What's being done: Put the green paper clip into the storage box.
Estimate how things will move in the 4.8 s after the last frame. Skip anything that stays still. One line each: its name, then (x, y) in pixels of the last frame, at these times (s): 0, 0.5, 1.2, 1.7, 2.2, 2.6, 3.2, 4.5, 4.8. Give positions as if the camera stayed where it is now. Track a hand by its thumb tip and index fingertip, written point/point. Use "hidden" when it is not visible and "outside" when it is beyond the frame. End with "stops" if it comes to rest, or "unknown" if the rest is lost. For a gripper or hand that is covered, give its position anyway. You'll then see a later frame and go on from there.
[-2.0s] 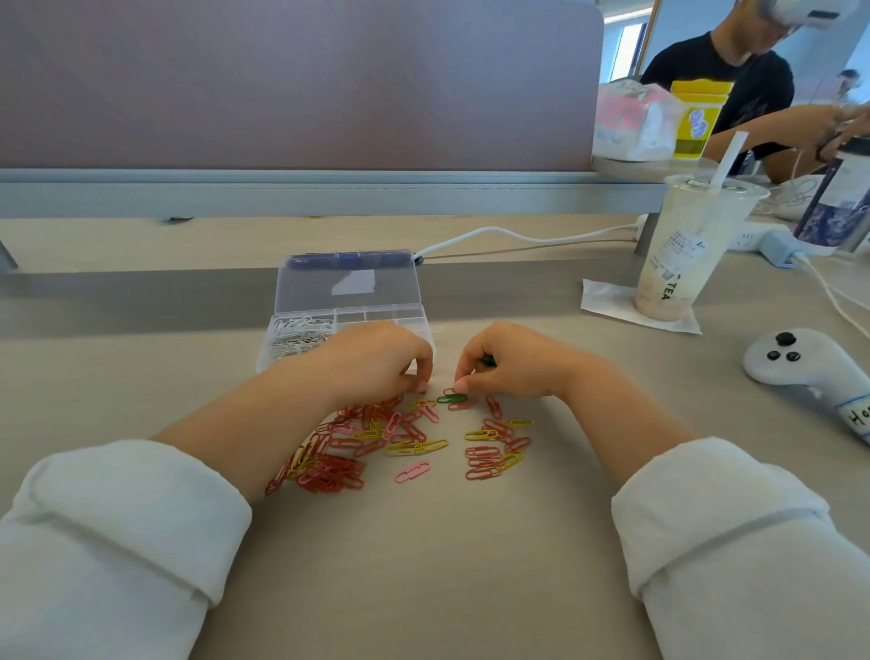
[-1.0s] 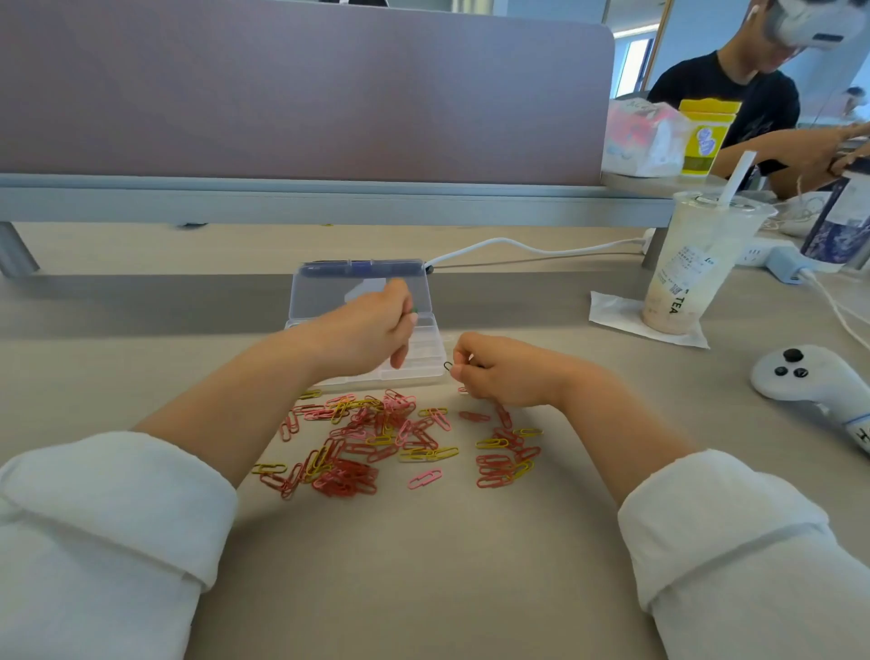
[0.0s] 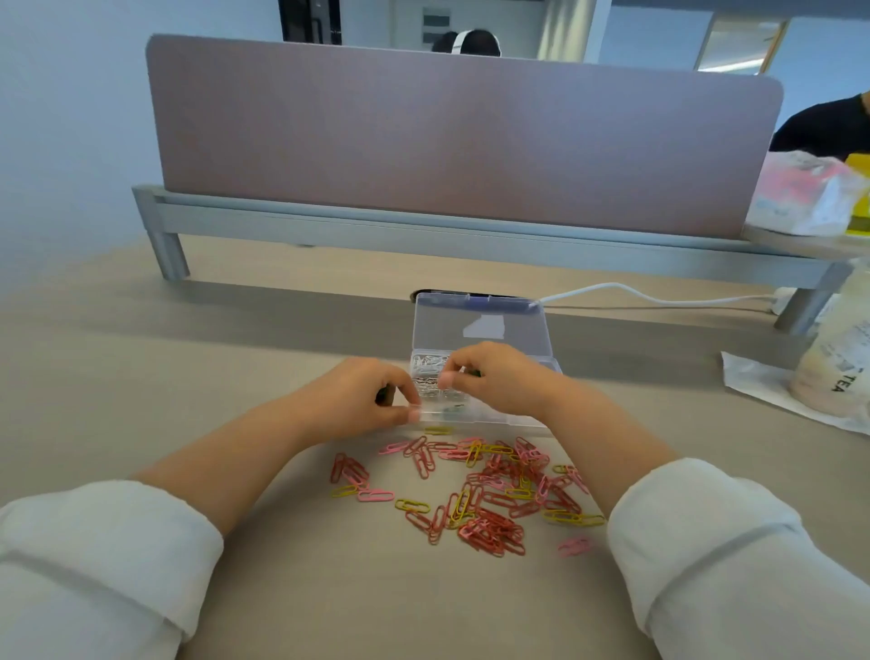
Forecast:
bunch of green paper clips: (465, 372) (438, 378) (449, 393) (448, 407) stops
bunch of green paper clips: (385, 396) (375, 403) (370, 405) (370, 404) (371, 402) (409, 402) (463, 402) (455, 407) (447, 411)
left hand: (422, 406)/(422, 402) (414, 417)/(417, 415) (412, 417)/(416, 416) (417, 417)/(419, 416) (416, 393)/(385, 423) (468, 307)/(458, 362) (478, 340)/(500, 359) (462, 344)/(490, 350) (409, 383)/(448, 375)
right hand: (439, 373)/(439, 390) (415, 341)/(412, 356) (423, 336)/(412, 348) (447, 321)/(411, 320) (455, 334)/(424, 316) (486, 352)/(473, 343) (490, 413)/(486, 373) (489, 413)/(488, 380) (471, 405)/(449, 391)

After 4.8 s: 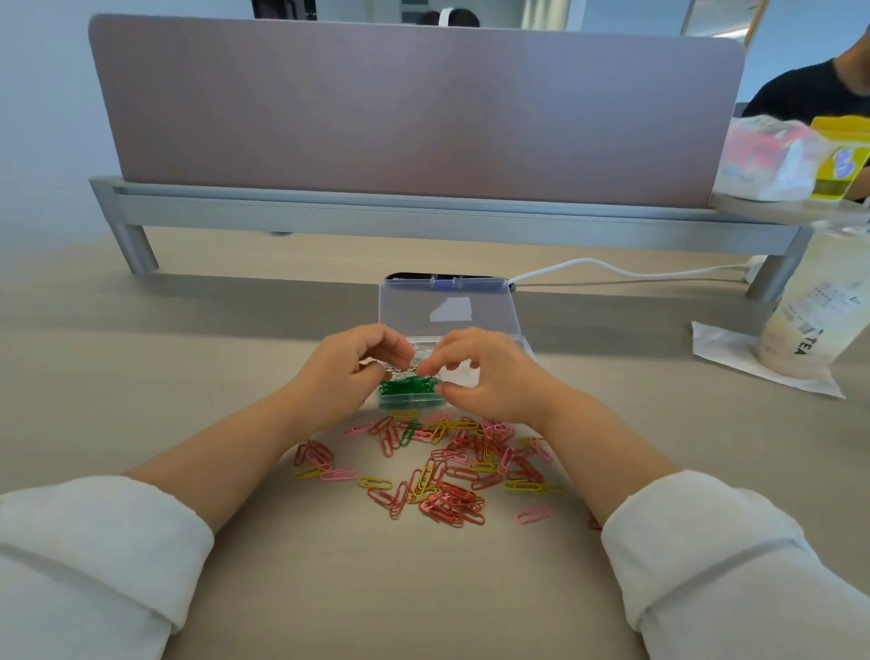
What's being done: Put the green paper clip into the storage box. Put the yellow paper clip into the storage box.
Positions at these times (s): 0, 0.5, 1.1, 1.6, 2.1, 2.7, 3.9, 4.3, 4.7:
bunch of yellow paper clips: hidden hidden hidden hidden hidden hidden hidden (319, 465) (354, 424)
left hand: (375, 364)/(411, 354) (389, 384)/(403, 396) (426, 422)/(403, 417) (412, 425)/(410, 415) (401, 379)/(397, 378) (404, 404)/(404, 392) (320, 470)/(325, 438) (321, 468)/(331, 459) (369, 444)/(387, 438)
right hand: (436, 382)/(413, 370) (431, 398)/(409, 375) (434, 405)/(419, 383) (434, 405)/(421, 386) (438, 405)/(437, 379) (433, 396)/(417, 378) (421, 401)/(388, 408) (433, 431)/(405, 456) (420, 452)/(427, 456)

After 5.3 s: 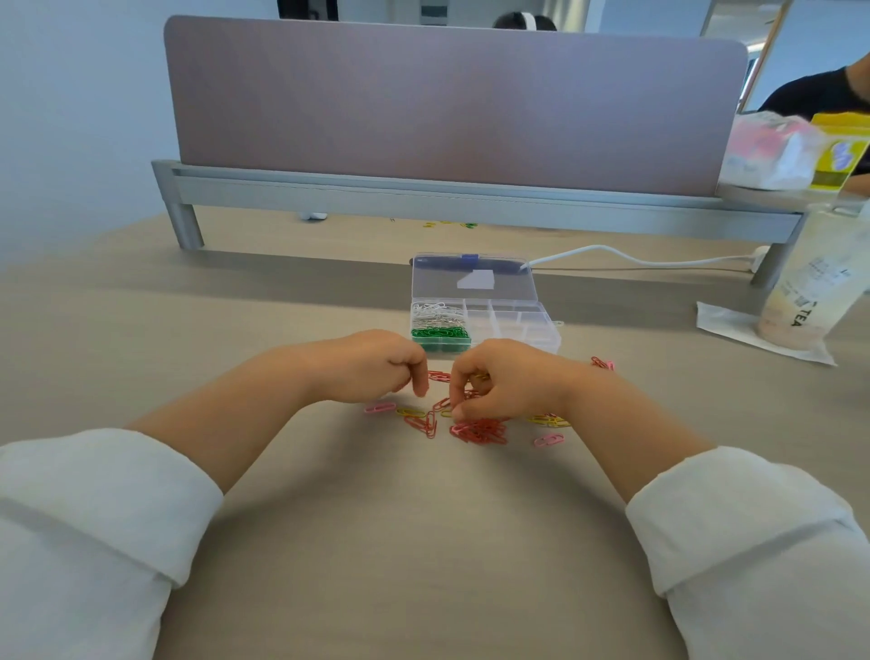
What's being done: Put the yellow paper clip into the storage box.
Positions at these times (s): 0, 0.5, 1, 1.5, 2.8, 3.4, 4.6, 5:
bunch of yellow paper clips: (478, 381) (479, 388) hidden hidden (531, 362) (534, 367) hidden (530, 376)
bunch of yellow paper clips: (396, 375) (398, 385) hidden hidden (475, 338) hidden hidden (471, 347)
left hand: (408, 368)/(425, 393) (413, 396)/(412, 396) (451, 337)/(474, 348) (472, 333)/(445, 361) (477, 335)/(466, 345) (471, 325)/(477, 348) (470, 347)/(458, 355) (471, 328)/(487, 332)
right hand: (448, 409)/(453, 404) (457, 410)/(459, 410) (526, 344)/(504, 357) (481, 368)/(480, 367) (508, 383)/(503, 382) (507, 395)/(505, 388) (517, 363)/(512, 381) (502, 397)/(504, 397)

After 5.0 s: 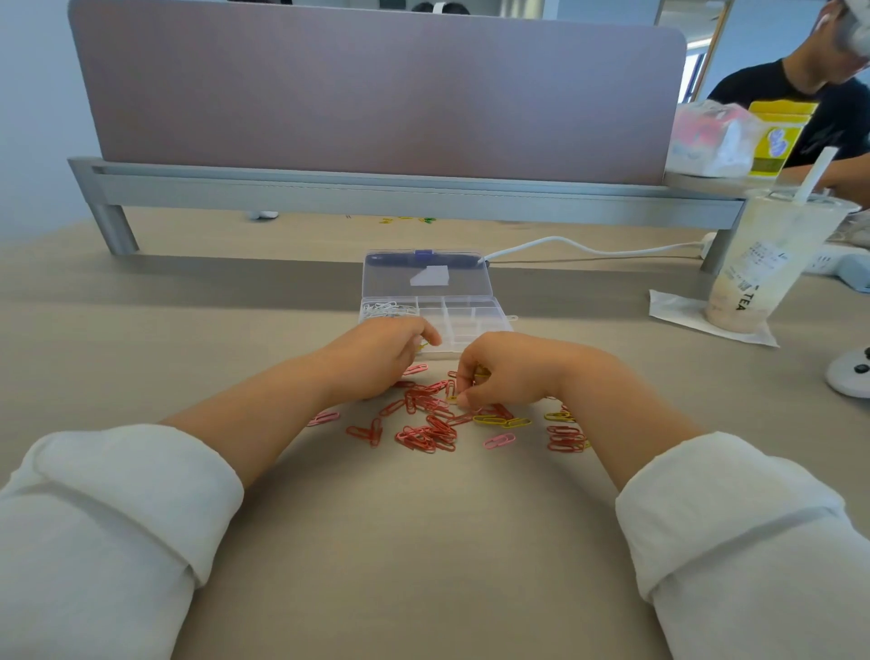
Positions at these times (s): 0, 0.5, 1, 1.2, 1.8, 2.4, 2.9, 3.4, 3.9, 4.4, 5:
bunch of yellow paper clips: (481, 374) hidden hidden hidden (572, 372) (593, 379) (610, 384) (588, 391) (595, 396) (604, 401) (580, 394)
bunch of yellow paper clips: (420, 347) (444, 364) (470, 384) (482, 392) (481, 380) hidden hidden (516, 395) hidden hidden (492, 367)
left hand: (419, 327)/(437, 331) (456, 319)/(427, 357) (499, 415)/(501, 399) (507, 423)/(506, 407) (509, 403)/(510, 399) (528, 354)/(551, 375) (561, 390)/(520, 395) (539, 406)/(527, 402) (532, 335)/(544, 348) (515, 354)/(504, 357) (516, 385)/(511, 376)
right hand: (453, 398)/(456, 397) (496, 351)/(472, 362) (535, 345)/(571, 397) (537, 368)/(564, 399) (547, 376)/(557, 386) (586, 360)/(588, 381) (579, 390)/(584, 388) (585, 377)/(589, 381) (579, 392)/(586, 409) (563, 424)/(572, 423) (552, 404)/(564, 405)

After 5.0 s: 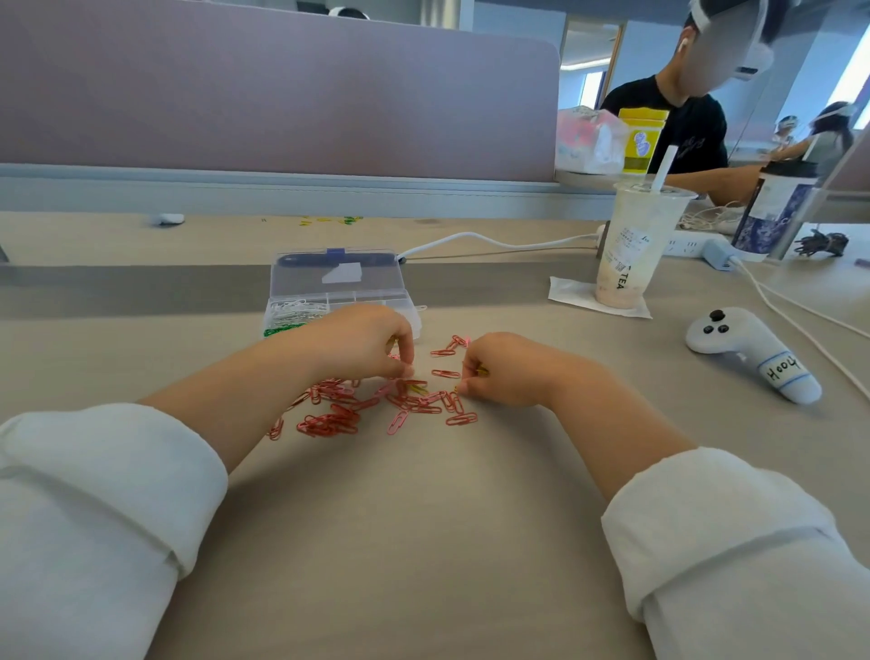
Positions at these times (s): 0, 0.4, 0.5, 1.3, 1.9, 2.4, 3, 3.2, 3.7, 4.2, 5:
bunch of yellow paper clips: (480, 372) (468, 372) (465, 372) (440, 373) (411, 286) (395, 285) (375, 284) (371, 290) (380, 292) (385, 309) (385, 309)
bunch of yellow paper clips: (396, 352) (388, 335) (386, 331) (371, 296) (349, 267) (356, 283) (323, 295) (321, 296) (323, 297) (347, 300) (385, 304)
left hand: (419, 368)/(415, 360) (405, 367)/(401, 360) (406, 366)/(402, 350) (372, 289)/(381, 301) (350, 263)/(345, 282) (374, 284)/(360, 297) (342, 301)/(341, 302) (336, 302)/(339, 304) (336, 303)/(340, 301) (343, 289)/(341, 296) (385, 283)/(403, 286)
right hand: (454, 383)/(469, 384) (447, 348)/(449, 354) (448, 344)/(432, 345) (426, 369)/(429, 375) (408, 281)/(410, 290) (379, 236)/(388, 265) (350, 264)/(340, 262) (349, 253)/(337, 258) (367, 244)/(340, 252) (379, 265)/(351, 249) (407, 311)/(420, 290)

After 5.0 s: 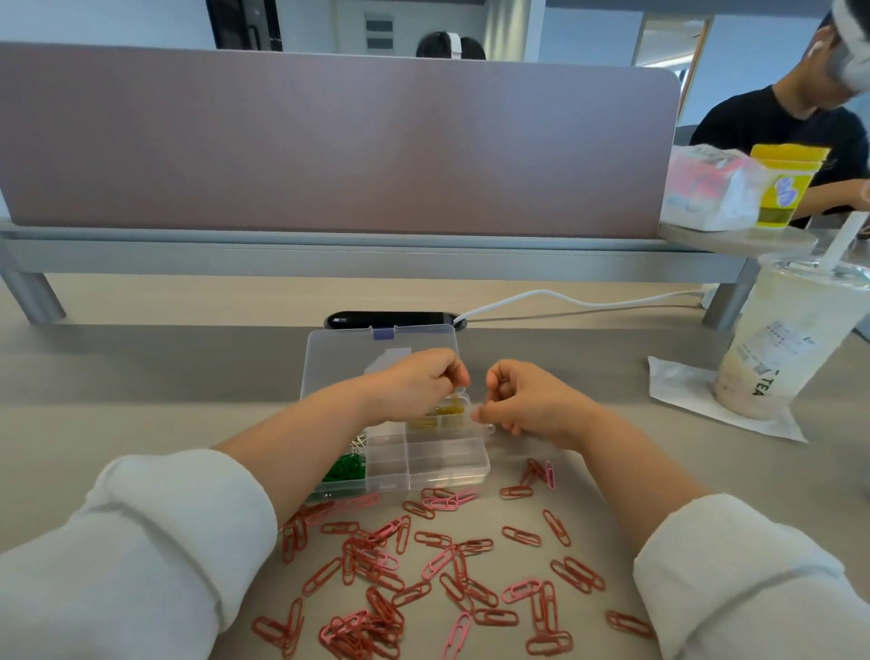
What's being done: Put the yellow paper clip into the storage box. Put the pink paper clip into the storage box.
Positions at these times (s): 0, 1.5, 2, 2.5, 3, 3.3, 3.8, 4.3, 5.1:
bunch of pink paper clips: hidden (539, 488) (532, 489) (485, 472) (518, 590) (493, 557) (467, 633) (414, 522) (409, 536)
bunch of pink paper clips: (449, 501) (449, 501) (448, 506) (443, 496) (451, 507) (412, 546) (430, 546) (321, 512) (322, 614)
left hand: (444, 378)/(466, 380) (449, 470)/(458, 465) (437, 492)/(446, 485) (457, 476)/(452, 480) (449, 479)/(485, 503) (442, 553)/(427, 539) (450, 551)/(433, 539) (322, 494)/(359, 492) (346, 622)/(341, 614)
right hand: (470, 416)/(488, 393) (528, 484)/(535, 483) (523, 468)/(531, 482) (480, 470)/(476, 478) (499, 584)/(517, 585) (492, 542)/(463, 559) (449, 646)/(460, 643) (424, 515)/(409, 555) (387, 540)/(413, 535)

